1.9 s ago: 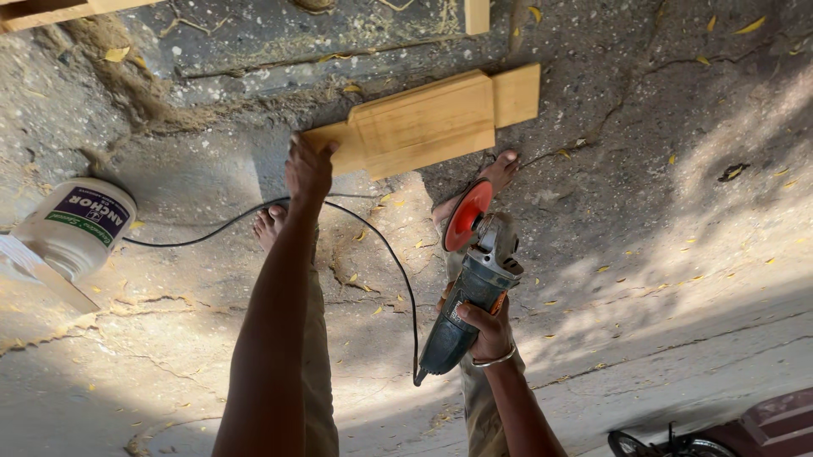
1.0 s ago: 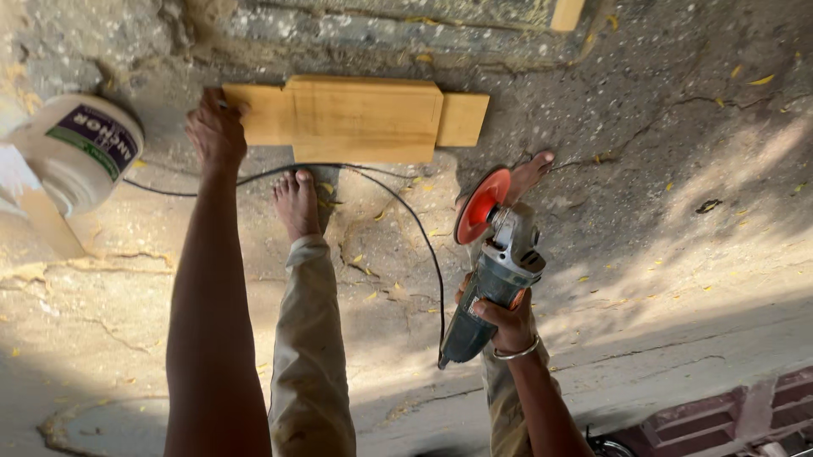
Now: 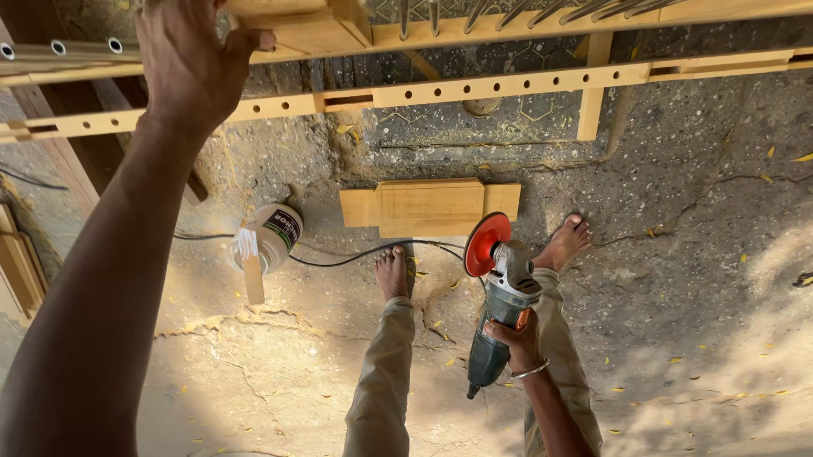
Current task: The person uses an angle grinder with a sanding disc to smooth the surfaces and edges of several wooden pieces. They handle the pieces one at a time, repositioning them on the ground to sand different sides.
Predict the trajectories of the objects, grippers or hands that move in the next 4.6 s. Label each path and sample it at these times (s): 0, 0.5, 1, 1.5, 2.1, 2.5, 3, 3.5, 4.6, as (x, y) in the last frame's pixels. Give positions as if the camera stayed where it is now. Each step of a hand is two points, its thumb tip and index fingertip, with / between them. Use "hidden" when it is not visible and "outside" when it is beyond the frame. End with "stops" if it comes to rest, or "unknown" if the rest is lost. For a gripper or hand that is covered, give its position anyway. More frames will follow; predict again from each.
angle grinder with red sanding disc: (504, 300) (510, 297) (506, 294) (504, 296) (539, 299) (586, 331) (524, 331) (520, 315) (507, 310)
thick wooden plank with tenons: (305, 23) outside outside outside (284, 177) (411, 202) (433, 170) (431, 167) (433, 199)
left hand: (259, 7)/outside outside outside outside (218, 205)/(179, 186) (374, 180)/(367, 154) (437, 102)/(420, 77) (501, 200)/(525, 166) (476, 220)/(495, 187)
right hand: (491, 325)/(492, 305) (495, 320)/(497, 297) (490, 323)/(492, 296) (486, 323)/(488, 294) (516, 325)/(529, 287) (559, 348)/(573, 316) (502, 344)/(517, 325) (497, 329)/(512, 308) (478, 319)/(489, 314)

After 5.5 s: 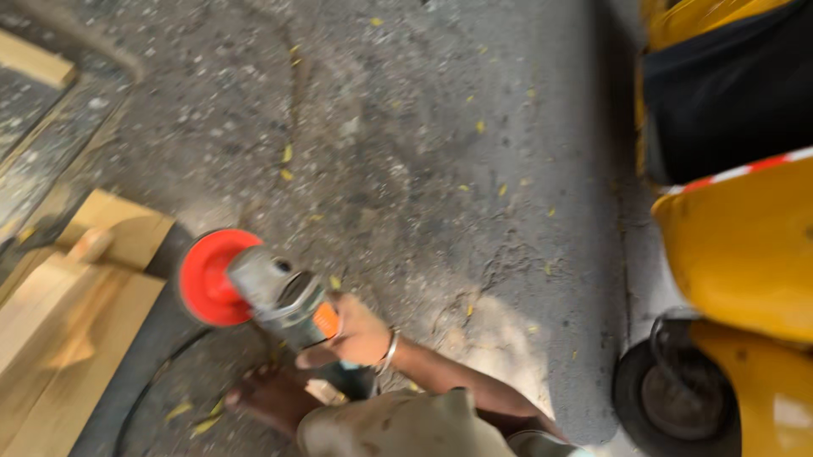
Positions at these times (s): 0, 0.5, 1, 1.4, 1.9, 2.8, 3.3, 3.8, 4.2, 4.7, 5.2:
angle grinder with red sanding disc: (282, 308) (160, 356) (218, 392) (344, 305) (227, 367) (274, 317) (184, 408) (309, 271) (322, 261) (201, 400) (194, 389)
thick wooden plank with tenons: (32, 336) (29, 361) (27, 385) (163, 282) (154, 319) (158, 331) (160, 311) (161, 327) stops
left hand: (128, 287)/(73, 275) (171, 253)/(144, 233) (134, 367)/(115, 340) (93, 388)/(56, 359) (111, 412)/(74, 397) (115, 417)/(76, 415) (110, 405)/(75, 399) (98, 416)/(68, 414) (95, 417)/(70, 409) (108, 419)/(77, 408) (107, 419)/(79, 412)
right hand: (300, 365)/(293, 320) (213, 409)/(216, 367) outside/(261, 408) (350, 365)/(348, 320) (246, 422)/(239, 377) (283, 366)/(281, 324) outside/(205, 394) (321, 316)/(319, 287) (333, 313)/(330, 273) (227, 455)/(210, 377) (221, 442)/(200, 372)

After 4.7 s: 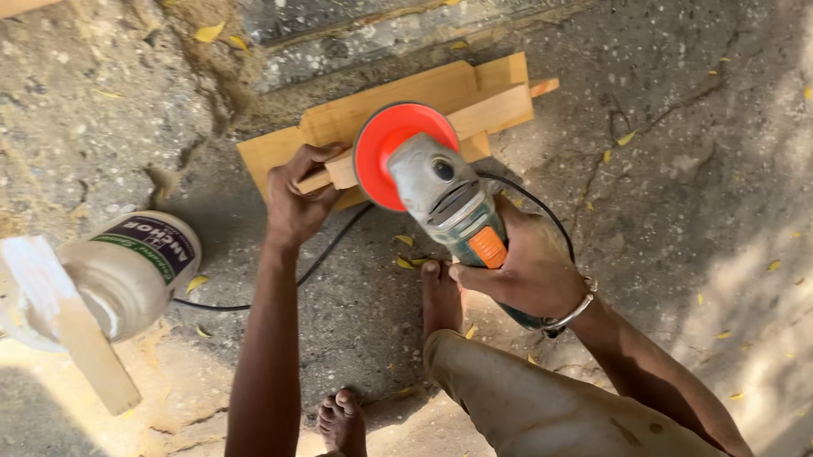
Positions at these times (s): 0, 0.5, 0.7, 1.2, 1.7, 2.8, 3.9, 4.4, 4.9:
angle grinder with red sanding disc: (457, 218) (450, 205) (499, 187) (622, 145) (645, 171) (581, 192) (446, 217) (535, 198) (431, 224)
thick wooden plank with tenons: (429, 137) (426, 135) (424, 135) (418, 134) (392, 124) (380, 132) (441, 141) (434, 147) (435, 137)
left hand: (349, 179)/(339, 156) (345, 179)/(337, 161) (344, 177)/(333, 158) (338, 177)/(328, 159) (318, 161)/(312, 152) (229, 171)/(232, 186) (370, 188)/(359, 159) (368, 185)/(358, 156) (358, 177)/(348, 152)
right hand: (456, 273)/(470, 205) (448, 259)/(460, 195) (490, 236)/(502, 184) (599, 187)/(606, 161) (618, 220)/(628, 183) (560, 248)/(570, 209) (441, 267)/(449, 207) (520, 249)/(535, 216) (437, 276)/(449, 215)

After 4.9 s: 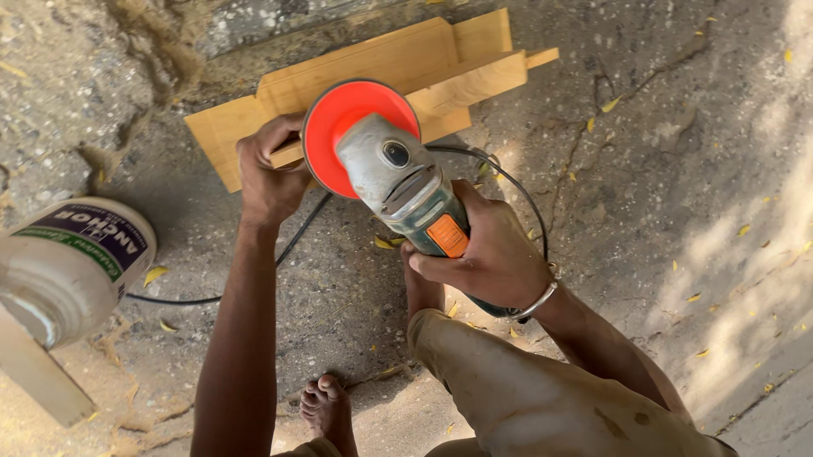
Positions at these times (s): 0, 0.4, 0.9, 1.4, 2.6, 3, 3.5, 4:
angle grinder with red sanding disc: (413, 206) (550, 171) (519, 179) (413, 200) (541, 167) (415, 187) (611, 155) (503, 162)
left hand: (331, 150)/(319, 122) (328, 152)/(321, 117) (322, 148)/(312, 116) (325, 147)/(311, 111) (308, 135)/(301, 103) (313, 130)/(300, 96) (312, 132)/(304, 105) (315, 138)/(308, 110)
right hand: (419, 263)/(433, 196) (530, 226)/(543, 186) (500, 241)/(514, 195) (414, 262)/(433, 198) (515, 224)/(534, 180) (424, 250)/(447, 191) (578, 197)/(590, 165) (483, 213)/(503, 171)

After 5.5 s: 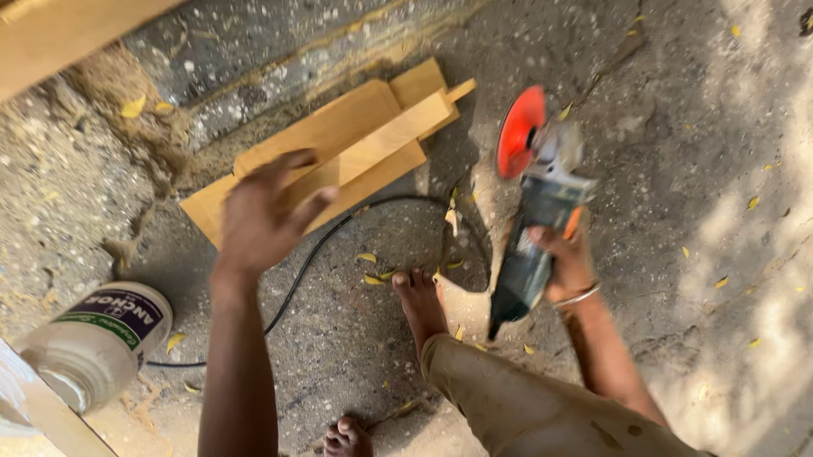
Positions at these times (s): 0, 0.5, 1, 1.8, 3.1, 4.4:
angle grinder with red sanding disc: (544, 209) (562, 190) (575, 146) outside outside outside
thick wooden plank with tenons: (362, 155) (371, 148) (309, 59) outside stops
left hand: (331, 192)/(312, 160) (394, 200)/(386, 107) (331, 132)/outside (148, 255)/(109, 204) outside unknown
right hand: (534, 234)/(537, 202) (558, 213)/(543, 180) (571, 176)/(554, 137) outside outside outside

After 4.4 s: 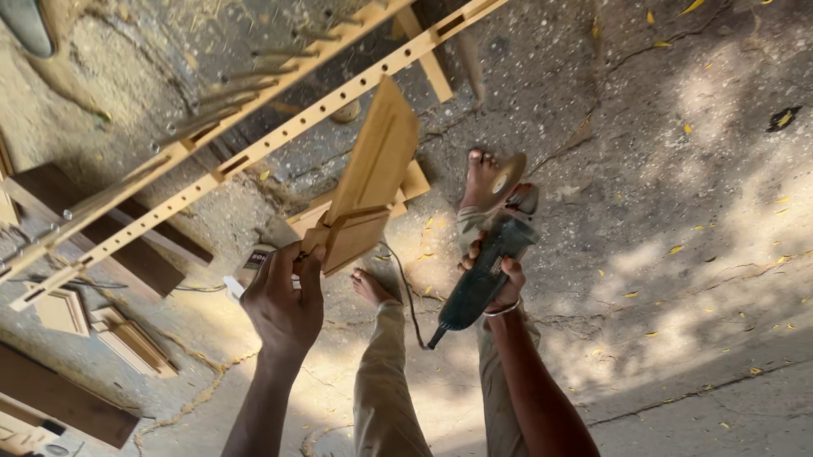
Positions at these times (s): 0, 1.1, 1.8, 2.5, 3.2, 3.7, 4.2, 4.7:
angle grinder with red sanding disc: (493, 254) (445, 332) (450, 341) (456, 344) (462, 342) (462, 333) (456, 335) (447, 327)
narrow wooden rail with tenons: (343, 239) (354, 241) (319, 222) (303, 252) (330, 196) (337, 191) (345, 201) (324, 211)
square raised wooden panel: (379, 155) (340, 213) (290, 272) (243, 338) (348, 239) (352, 226) (346, 232) (346, 232)
left hand: (316, 251)/(305, 250) (353, 239)/(353, 232) (333, 240)/(318, 252) (315, 274)/(298, 288) (331, 204)/(322, 216) (364, 248)/(324, 236) (373, 245)/(348, 239) (340, 259)/(322, 257)
right hand: (506, 265)/(481, 236) (451, 341)/(433, 317) (457, 354)/(440, 330) (462, 355)/(444, 330) (467, 356)/(451, 331) (465, 351)/(448, 326) (460, 347)/(443, 323) (454, 348)/(437, 324)

